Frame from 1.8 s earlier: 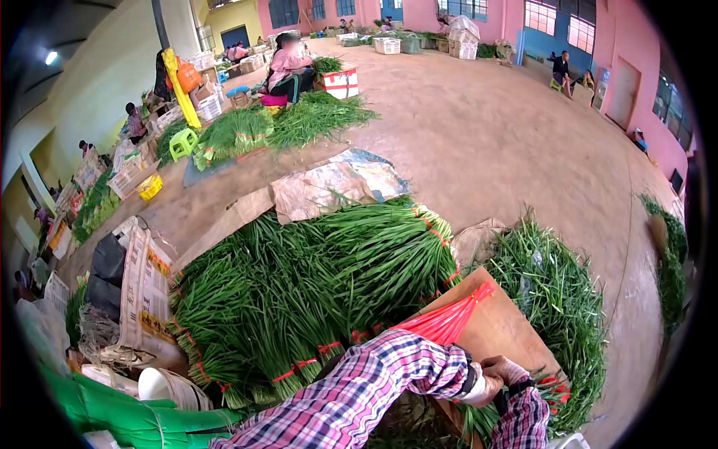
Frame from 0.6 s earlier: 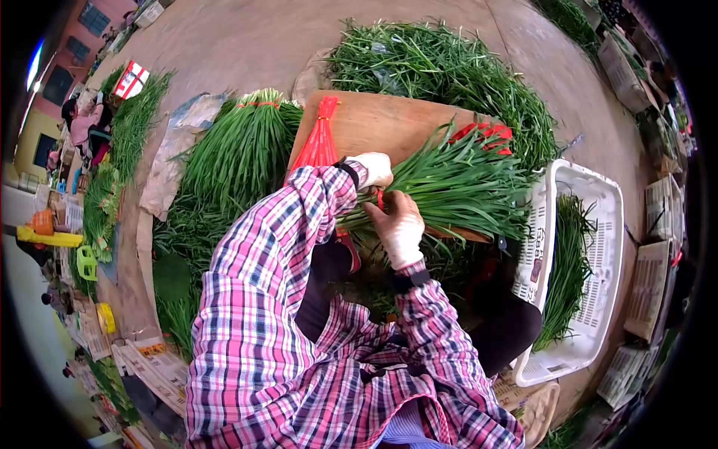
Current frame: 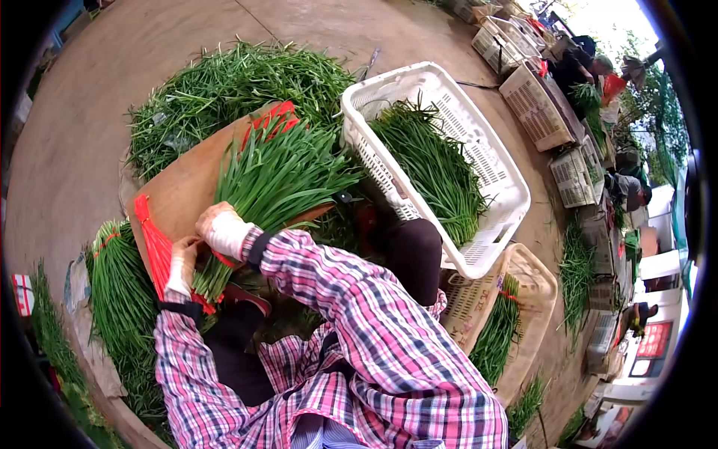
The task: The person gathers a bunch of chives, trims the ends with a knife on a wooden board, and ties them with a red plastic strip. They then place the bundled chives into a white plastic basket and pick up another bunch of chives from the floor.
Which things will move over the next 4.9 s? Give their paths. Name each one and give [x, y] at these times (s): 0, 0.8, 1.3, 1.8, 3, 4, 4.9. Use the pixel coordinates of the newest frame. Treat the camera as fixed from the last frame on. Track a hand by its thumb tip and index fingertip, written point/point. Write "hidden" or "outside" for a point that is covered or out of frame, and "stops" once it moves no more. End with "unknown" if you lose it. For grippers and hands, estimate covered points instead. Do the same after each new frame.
bunch of green chives: [269, 189] [250, 197] [261, 186] [246, 200] [253, 192] [264, 184] [258, 195]
red plastic tie strip: [222, 258] [203, 241] [218, 253] [214, 249] [210, 255] stops
left hand: [200, 239]/[206, 243] [195, 237]/[194, 234] [192, 244]/[192, 243] [197, 232]/[201, 234] [192, 241]/[193, 241] [190, 243]/[191, 243] [173, 227]/[174, 228]
right hand: [210, 235]/[211, 233] [209, 254]/[208, 238] [203, 227]/[204, 226] [229, 254]/[231, 247] [290, 169]/[306, 163] [332, 160]/[329, 166] [368, 182]/[359, 183]

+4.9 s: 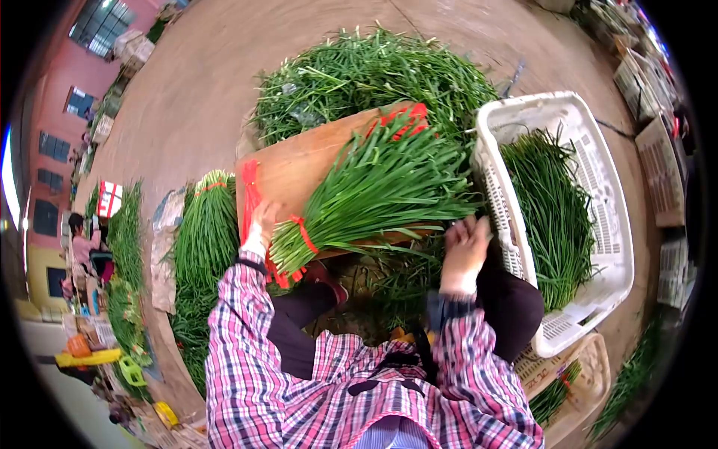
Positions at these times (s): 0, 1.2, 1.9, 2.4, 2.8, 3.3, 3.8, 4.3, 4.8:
bunch of green chives: [372, 193] [248, 167] [260, 196] [293, 205] [286, 193] [293, 210] [294, 207] [293, 215] [294, 213]
black-handled cleaver: hidden hidden [429, 180] [439, 171] [440, 171] [448, 190] [425, 187] [387, 230] [380, 228]
red cloth: [404, 119] [404, 119] [404, 119] [404, 119] [404, 119] [434, 141] [409, 137] stops
red plastic tie strip: [305, 235] [279, 246] hidden hidden hidden hidden hidden hidden hidden
left hand: [276, 201]/[278, 201] [267, 237]/[274, 195] [300, 216]/[318, 209] [351, 233]/[352, 181] [358, 208]/[355, 151] [364, 225]/[363, 189] [361, 221]/[359, 179] [363, 224]/[363, 187] [362, 223]/[362, 189]
right hand: [484, 222]/[476, 218] [284, 211]/[287, 168] [276, 198]/[276, 153] [426, 201]/[443, 181] [436, 199]/[448, 186] [435, 216]/[441, 207] [421, 224]/[427, 201] [384, 276]/[397, 244] [383, 275]/[392, 246]

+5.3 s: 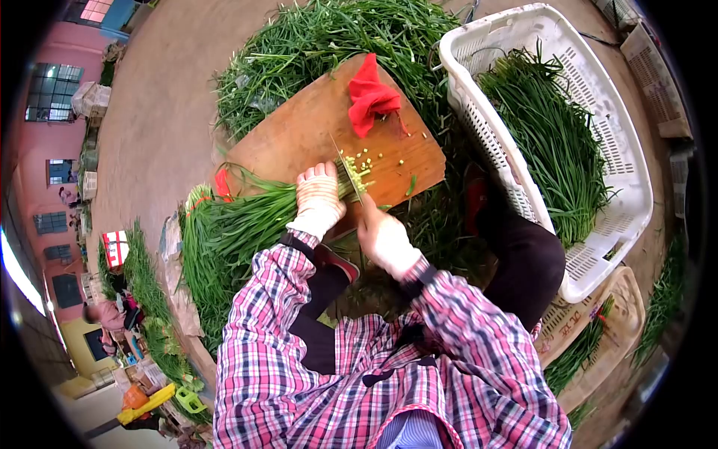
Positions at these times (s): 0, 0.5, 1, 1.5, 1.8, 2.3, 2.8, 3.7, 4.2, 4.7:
bunch of green chives: [269, 211] [272, 214] [252, 233] [270, 217] [198, 229] [184, 354] [257, 334] [279, 340] [267, 355] [281, 307]
black-handled cleaver: [351, 180] [346, 161] [357, 152] [380, 159] stops
red plastic tie strip: hidden hidden [281, 196] [303, 207] [208, 225] [178, 351] [192, 335] [209, 346] [208, 345] [208, 334]
left hand: [337, 202]/[330, 168] [337, 200]/[328, 170] [328, 227]/[304, 186] [306, 187]/[298, 184] [227, 267]/[183, 184] [190, 374]/[156, 324] [205, 358]/[212, 323] [226, 372]/[222, 331] [223, 369]/[224, 336] [222, 343]/[223, 311]
right hand: [363, 220]/[365, 198] [355, 198]/[355, 177] [389, 178]/[382, 146] [301, 222]/[297, 215] [241, 257]/[236, 222] [190, 375]/[149, 306] [415, 262]/[420, 248] [326, 446]/outside [292, 364]/[298, 352] [340, 380]/[315, 367]

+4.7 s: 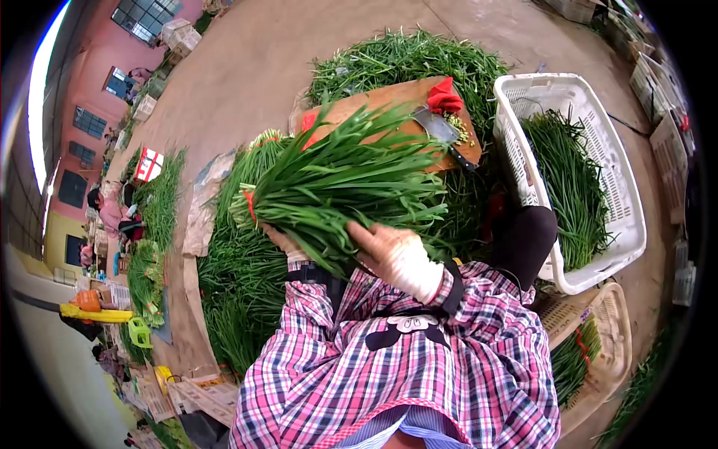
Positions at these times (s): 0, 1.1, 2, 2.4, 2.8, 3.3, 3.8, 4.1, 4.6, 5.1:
bunch of green chives: [342, 185] [318, 199] [363, 186] [340, 174] [341, 179] [334, 178] [337, 196] [309, 208] [303, 220] [302, 218]
red plastic tie strip: [250, 204] [242, 187] [268, 167] [246, 180] [247, 176] [249, 188] [238, 179] [229, 181] [208, 177] [212, 175]
left hand: [257, 218]/[276, 191] [245, 206]/[272, 177] [274, 177]/[287, 158] [255, 188]/[270, 163] [256, 190]/[269, 168] [258, 193]/[272, 168] [256, 184]/[270, 160] [250, 179]/[264, 154] [239, 172]/[252, 148] [234, 166]/[247, 142]
right hand: [365, 259]/[355, 226] [354, 203]/[362, 191] [376, 281]/[377, 281] [460, 242]/[458, 225] [402, 171]/[401, 154] [404, 233]/[398, 209] [377, 323]/[360, 318] [396, 243]/[391, 208] [475, 248]/[477, 241] [360, 227]/[367, 234]

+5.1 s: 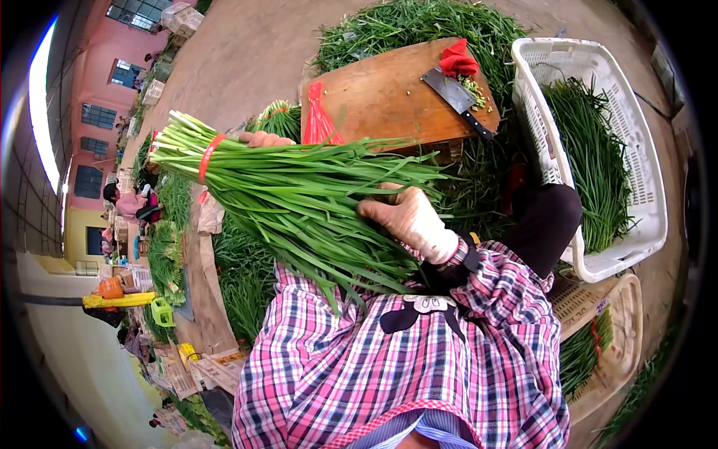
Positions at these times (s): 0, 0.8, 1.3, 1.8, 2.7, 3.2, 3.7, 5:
bunch of green chives: [303, 196] [296, 181] [301, 176] [350, 87] [371, 84] [381, 109] [382, 105] [392, 85]
red plastic tie strip: [209, 157] [233, 153] [233, 147] [330, 91] [402, 181] [402, 194] [410, 193] [324, 166]
left hand: [230, 146]/[244, 119] [234, 145]/[247, 118] [235, 141]/[249, 113] [296, 112]/[298, 77] [351, 122]/[364, 109] [367, 133]/[360, 123] [383, 143]/[370, 128] [370, 78]/[370, 76]
right hand: [364, 205]/[373, 212] [347, 232]/[346, 210] [461, 228]/[454, 209] [429, 80]/[352, 93] [415, 104]/[425, 73] [421, 132]/[428, 119] [403, 128]/[429, 102] [422, 108]/[430, 101]

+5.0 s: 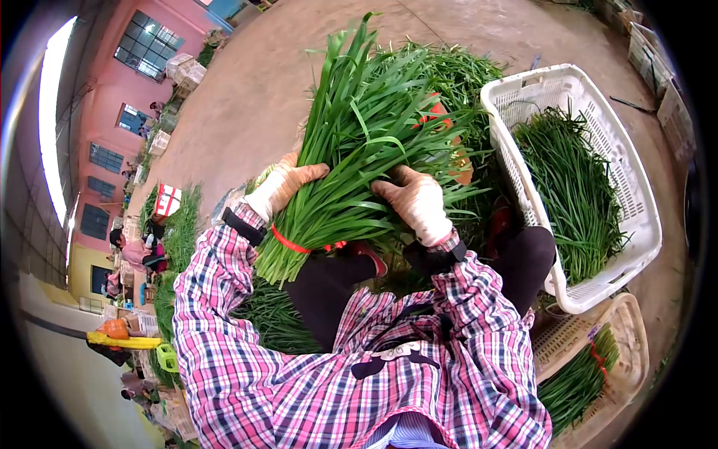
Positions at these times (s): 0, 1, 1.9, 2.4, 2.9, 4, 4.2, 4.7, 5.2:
bunch of green chives: [348, 168] [319, 247] [330, 246] [339, 244] [340, 245] [379, 260] [383, 254] [349, 242] [288, 226]
red plastic tie strip: [294, 245] [276, 300] [277, 296] [284, 300] [290, 303] [289, 293] [289, 279] [352, 261] [273, 201]
left hand: [326, 167]/[330, 161] [307, 243]/[315, 236] [316, 245]/[320, 237] [311, 238]/[313, 238] [303, 235]/[311, 237] [336, 222]/[349, 229] [324, 224]/[334, 187] [137, 318]/[113, 246] [266, 250]/[298, 217]
right hand: [375, 187]/[385, 177] [342, 264]/[347, 252] [360, 281]/[361, 283] [366, 308]/[368, 308] [375, 289]/[384, 280] [339, 292]/[323, 269] [347, 281]/[335, 255] [382, 299]/[403, 219] [299, 256]/[308, 210]

